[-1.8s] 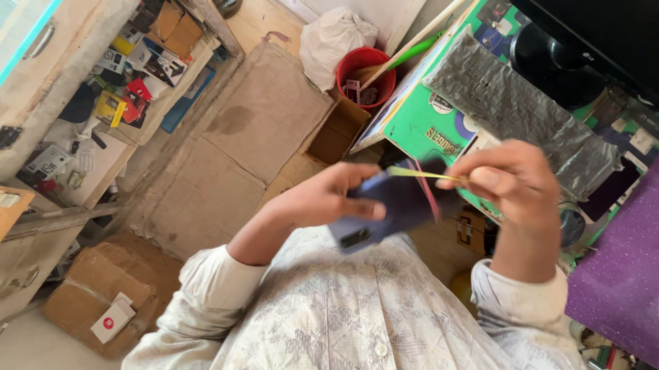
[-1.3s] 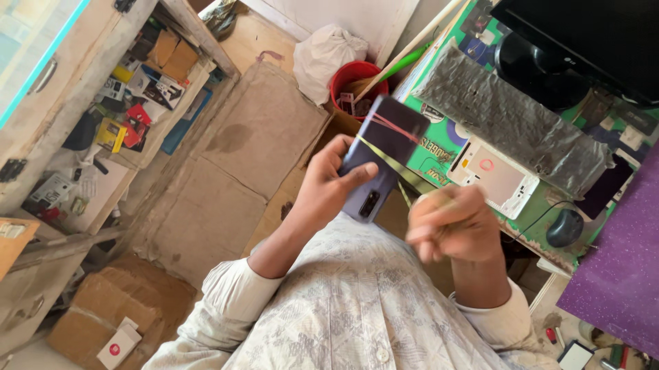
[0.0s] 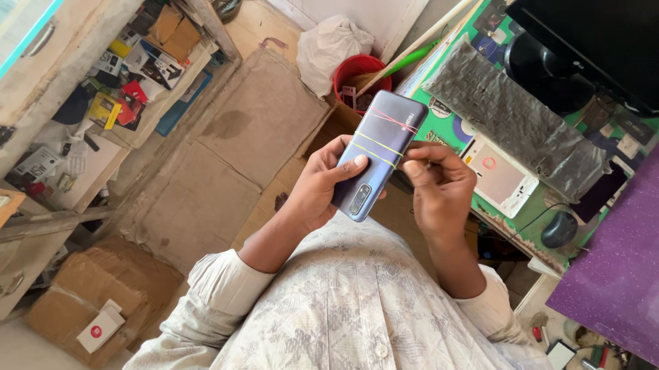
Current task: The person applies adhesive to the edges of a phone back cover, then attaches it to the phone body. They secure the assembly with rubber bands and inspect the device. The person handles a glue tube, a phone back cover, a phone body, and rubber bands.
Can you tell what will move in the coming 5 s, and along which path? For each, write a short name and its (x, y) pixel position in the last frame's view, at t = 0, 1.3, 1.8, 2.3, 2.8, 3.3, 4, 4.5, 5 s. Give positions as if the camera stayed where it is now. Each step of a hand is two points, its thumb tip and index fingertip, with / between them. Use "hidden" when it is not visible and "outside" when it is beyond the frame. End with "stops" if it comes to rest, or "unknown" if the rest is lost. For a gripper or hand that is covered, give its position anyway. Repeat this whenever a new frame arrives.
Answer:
blue smartphone: (379, 154) (383, 160) (384, 191) (377, 170) (331, 169) (348, 181) (342, 193) (331, 179) (377, 167)
yellow rubber band: (376, 150) (373, 163) (369, 175) (375, 178) (330, 181) (343, 195) (337, 207) hidden hidden
pink rubber band: (489, 162) (489, 162) (489, 162) (489, 162) (489, 162) hidden hidden (393, 162) (405, 142)
left hand: (363, 156)/(369, 149) (371, 180)/(367, 157) (358, 170)/(370, 152) (349, 122)/(370, 130) (334, 137)/(343, 134) (354, 160)/(361, 157) (354, 173)/(365, 166) (344, 150)/(356, 148) (371, 182)/(366, 172)
right hand: (412, 164)/(416, 152) (396, 168)/(394, 149) (401, 196)/(406, 181) (376, 215)/(369, 215) (455, 180)/(461, 170) (477, 158)/(479, 155) (389, 160)/(372, 167) (448, 180)/(425, 179) (400, 156)/(376, 133)

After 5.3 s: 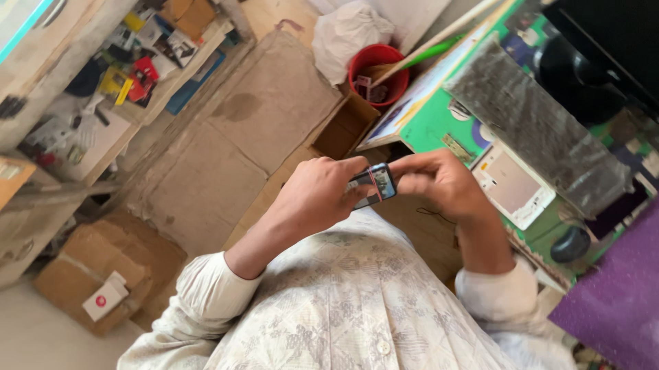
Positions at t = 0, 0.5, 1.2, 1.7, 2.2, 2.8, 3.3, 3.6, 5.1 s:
blue smartphone: (369, 186) (374, 206) (277, 207) (199, 222) (94, 208) (14, 225) outside outside outside
yellow rubber band: hidden hidden hidden hidden hidden (21, 234) outside outside outside
pink rubber band: (376, 184) (391, 196) (297, 178) (214, 193) (114, 184) (41, 199) (0, 257) (18, 273) outside
left hand: (374, 192)/(363, 178) (383, 205)/(354, 132) (282, 194)/(214, 153) (188, 209)/(129, 194) (71, 194)/(20, 212) outside/(10, 206) outside outside outside
right hand: (399, 183)/(386, 170) (377, 165)/(381, 176) (250, 161)/(267, 172) (162, 191)/(186, 195) (52, 200)/(86, 189) (79, 186)/(78, 178) (3, 171)/outside outside outside

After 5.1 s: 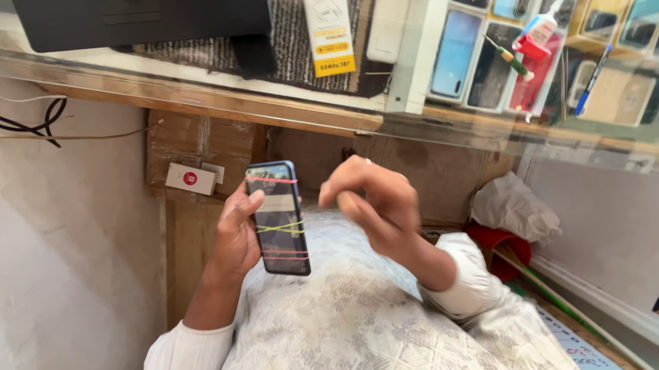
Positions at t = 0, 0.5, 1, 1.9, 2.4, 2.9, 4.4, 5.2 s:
blue smartphone: (278, 218) (318, 228) (308, 232) (310, 232) (326, 226) (344, 230) (425, 205) (404, 312)
yellow rubber band: (279, 228) (319, 237) (311, 242) (320, 242) (330, 238) (344, 241) (416, 211) (397, 314)
pink rubber band: (272, 180) (312, 188) (300, 194) (321, 192) (343, 190) (360, 190) (462, 183) (442, 306)
left hand: (258, 193)/(274, 174) (301, 202)/(313, 185) (290, 212)/(302, 193) (316, 224)/(327, 203) (302, 217)/(343, 214) (327, 216)/(359, 217) (418, 164)/(438, 190) (423, 283)/(417, 301)

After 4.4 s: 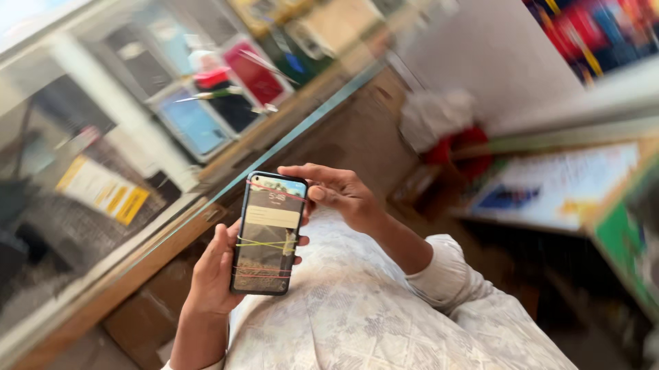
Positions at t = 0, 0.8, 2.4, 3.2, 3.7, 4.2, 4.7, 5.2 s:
blue smartphone: (269, 233) (352, 313) outside outside outside outside (622, 369) (608, 357)
yellow rubber band: (267, 245) (348, 321) outside outside outside outside outside (606, 363)
pink rubber band: (277, 191) (377, 277) outside outside outside outside (637, 340) (620, 328)
left hand: (218, 223)/(279, 207) (321, 289)/(365, 289) outside outside outside outside/(630, 356) (633, 365)/(614, 343) (615, 353)/(599, 332)
right hand: (311, 194)/(285, 172) (406, 293)/(388, 265) outside outside outside outside (628, 369)/(641, 369) (603, 355)/(610, 352)

